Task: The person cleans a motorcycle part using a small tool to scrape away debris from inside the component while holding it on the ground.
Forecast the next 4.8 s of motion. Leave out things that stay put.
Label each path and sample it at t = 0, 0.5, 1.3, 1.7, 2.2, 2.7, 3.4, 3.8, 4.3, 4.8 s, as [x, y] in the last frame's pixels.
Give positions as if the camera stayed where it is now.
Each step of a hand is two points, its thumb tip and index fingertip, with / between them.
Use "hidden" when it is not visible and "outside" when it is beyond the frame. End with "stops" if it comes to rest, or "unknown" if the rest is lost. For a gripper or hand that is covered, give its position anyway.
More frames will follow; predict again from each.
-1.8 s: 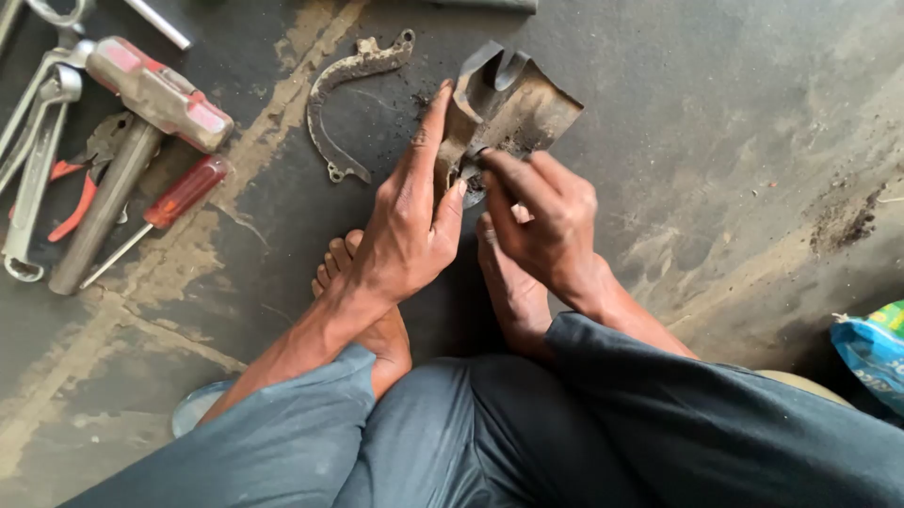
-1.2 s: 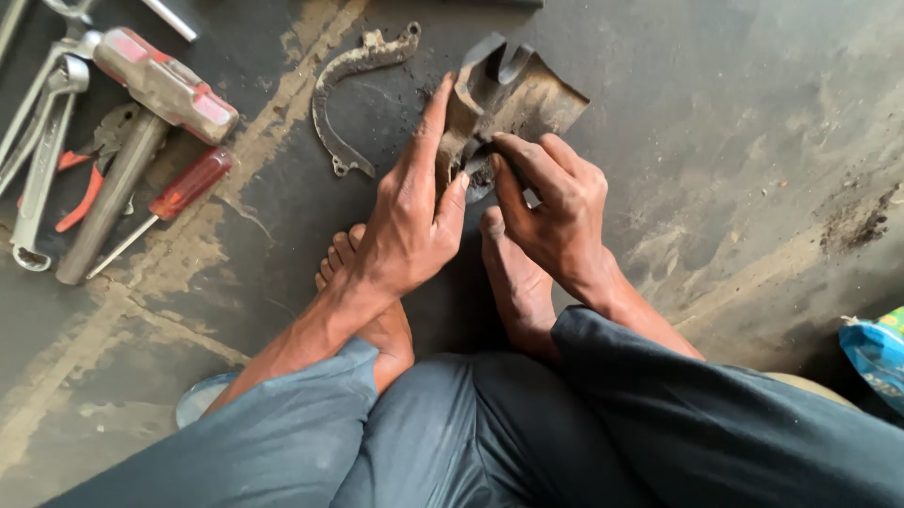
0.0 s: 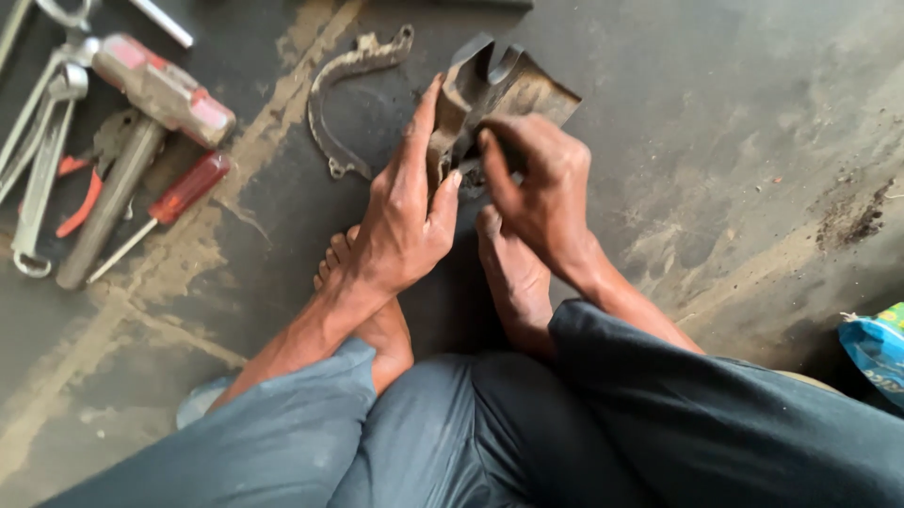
dirty black sprocket cover: [494, 106] [495, 106] [494, 110] [497, 103] [506, 111] [489, 108] [499, 121] [520, 125] [522, 120] [520, 117]
small green-handled screwdriver: [508, 155] [489, 168] [514, 154] [519, 146] [526, 163] [525, 137] [535, 164] [538, 167] [521, 166] [531, 162]
left hand: [454, 177]/[426, 91] [454, 170]/[423, 84] [452, 174]/[426, 83] [456, 171]/[424, 87] [458, 170]/[431, 87] [438, 165]/[404, 87] [452, 200]/[431, 142] [459, 201]/[454, 143] [462, 197]/[464, 128] [457, 197]/[450, 121]
right hand: [486, 133]/[488, 118] [474, 157]/[472, 140] [494, 141]/[495, 122] [498, 133]/[498, 118] [504, 151]/[504, 141] [508, 128]/[508, 120] [523, 159]/[519, 135] [535, 167]/[533, 140] [524, 175]/[521, 140] [530, 175]/[533, 137]

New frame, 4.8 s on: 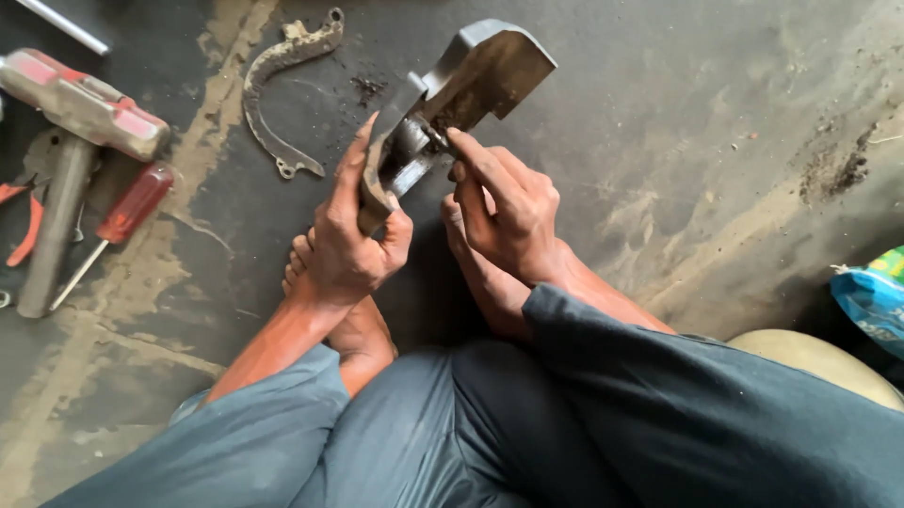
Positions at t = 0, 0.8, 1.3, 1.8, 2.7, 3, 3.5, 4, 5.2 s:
dirty black sprocket cover: [444, 110] [433, 111] [434, 111] [445, 112] [431, 96] [433, 96] [435, 101] [433, 104] [435, 93]
small green-handled screwdriver: [459, 158] [453, 170] [454, 147] [453, 146] [440, 133] [448, 133] [444, 139] [453, 138] [454, 139]
right hand: [464, 170]/[454, 132] [454, 176]/[444, 140] [458, 149]/[449, 125] [459, 146]/[449, 118] [454, 141]/[442, 111] [458, 134]/[448, 106] [454, 146]/[444, 116] [456, 127]/[448, 107] [457, 119]/[442, 112]

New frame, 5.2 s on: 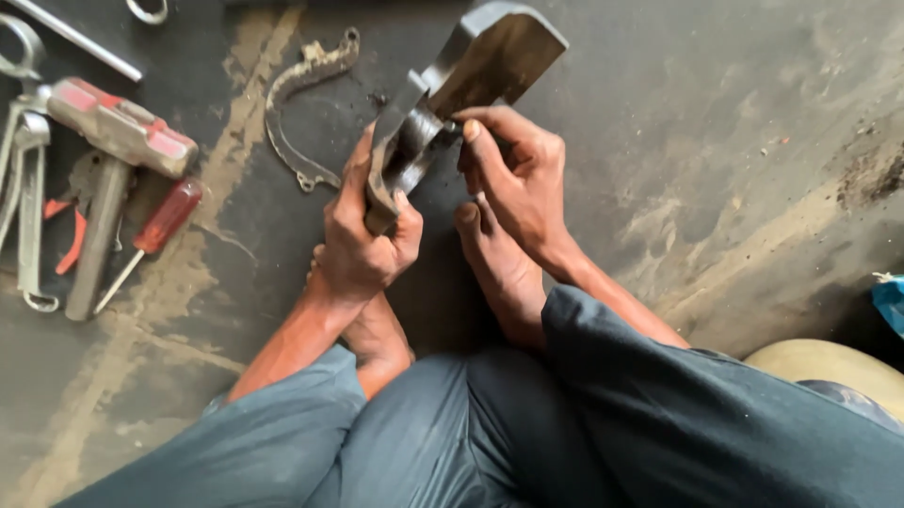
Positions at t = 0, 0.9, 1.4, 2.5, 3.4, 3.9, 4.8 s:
dirty black sprocket cover: [445, 102] [432, 93] [420, 100] [417, 94] [424, 98] [429, 89] [431, 97]
small green-handled screwdriver: [465, 145] [493, 92] [485, 118] [478, 150] [495, 138] [518, 133] [515, 144]
left hand: [401, 192]/[377, 127] [393, 181]/[354, 119] [390, 171]/[340, 85] [391, 164]/[333, 91] [394, 171]/[363, 99] stops
right hand: [467, 126]/[453, 120] [500, 93]/[490, 64] [493, 117]/[489, 94] [478, 148]/[466, 124] [499, 145]/[485, 123] [519, 131]/[507, 106] [523, 147]/[508, 123]

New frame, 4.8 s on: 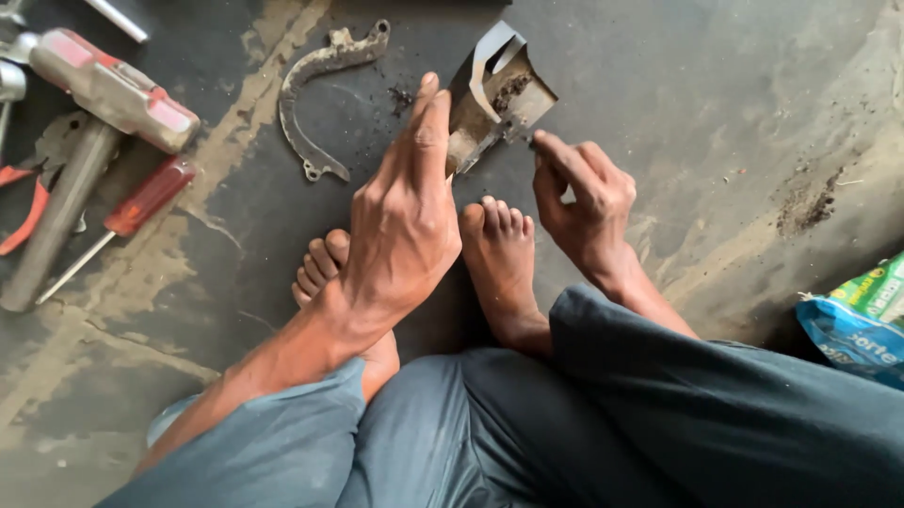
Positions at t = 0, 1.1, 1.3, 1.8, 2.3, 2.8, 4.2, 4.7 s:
dirty black sprocket cover: [493, 99] [493, 92] [486, 93] [490, 94] [487, 93] [480, 96] [480, 97] [472, 98]
small green-handled screwdriver: [541, 155] [539, 156] [541, 160] [551, 155] [544, 137] [545, 129] [551, 110] [514, 134]
left hand: [439, 167]/[434, 86] [439, 167]/[428, 89] [437, 168]/[424, 88] [438, 159]/[427, 80] [438, 162]/[422, 83] [434, 166]/[420, 85] [433, 164]/[419, 84] [430, 163]/[408, 82]
right hand: [546, 158]/[541, 134] [538, 156]/[533, 136] [547, 167]/[541, 146] [558, 154]/[552, 133] [551, 139]/[544, 118] [548, 128]/[544, 108] [553, 112]/[556, 89] [515, 137]/[509, 117]

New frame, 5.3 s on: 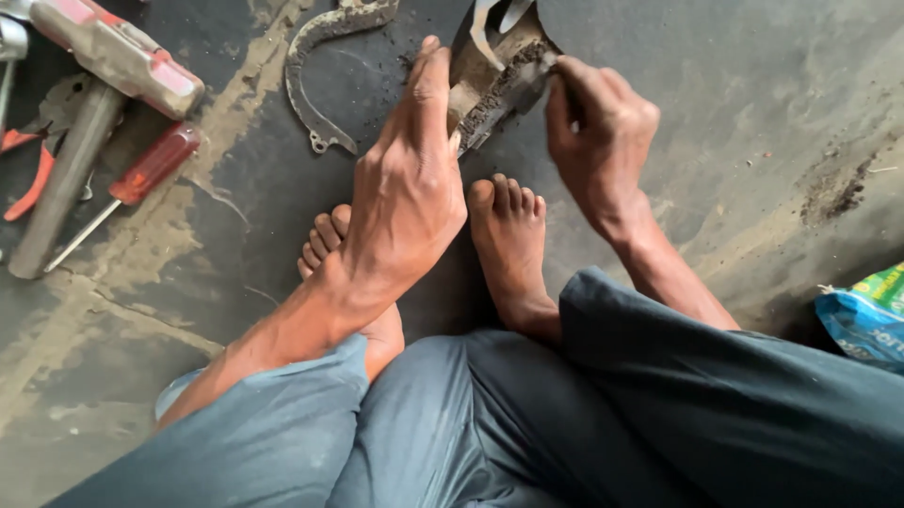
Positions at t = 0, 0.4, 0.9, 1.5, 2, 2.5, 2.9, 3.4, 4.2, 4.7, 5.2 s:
small green-handled screwdriver: [561, 82] [544, 105] [555, 91] [561, 97] [548, 109] [537, 110] [516, 134] [512, 141] [531, 119] [518, 130] [543, 128]
left hand: [450, 136]/[434, 51] [451, 131]/[430, 49] [451, 135]/[426, 43] [450, 136]/[424, 44] [449, 137]/[422, 42] [452, 133]/[422, 39] [452, 130]/[422, 42] [453, 132]/[423, 44] [451, 128]/[419, 44] [452, 133]/[420, 33] [456, 129]/[424, 42]
right hand: [557, 78]/[558, 59] [545, 102]/[535, 81] [556, 94]/[549, 69] [559, 89]/[558, 66] [546, 107]/[543, 82] [533, 105]/[531, 77] [508, 129]/[504, 100] [503, 137]/[503, 112] [527, 114]/[529, 96] [515, 126]/[516, 107] [539, 125]/[542, 111]

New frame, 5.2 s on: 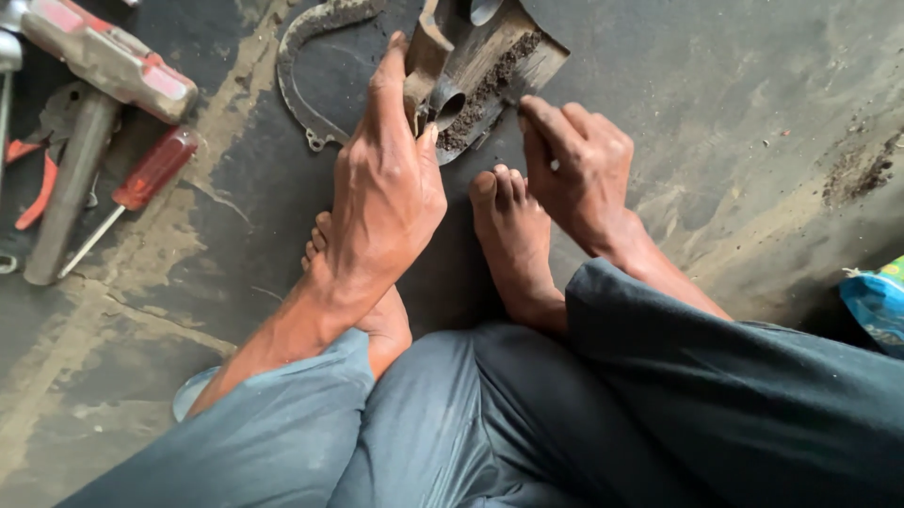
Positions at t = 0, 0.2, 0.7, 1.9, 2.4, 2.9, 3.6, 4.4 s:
small green-handled screwdriver: [528, 121] [491, 150] [501, 143] [479, 135] [487, 132] [457, 152] [497, 130] [474, 155]
right hand: [525, 119]/[525, 104] [493, 149]/[488, 133] [500, 144]/[494, 119] [471, 134]/[466, 114] [479, 124]/[479, 105] [456, 159]/[454, 136] [484, 128]/[488, 104] [468, 153]/[467, 134]

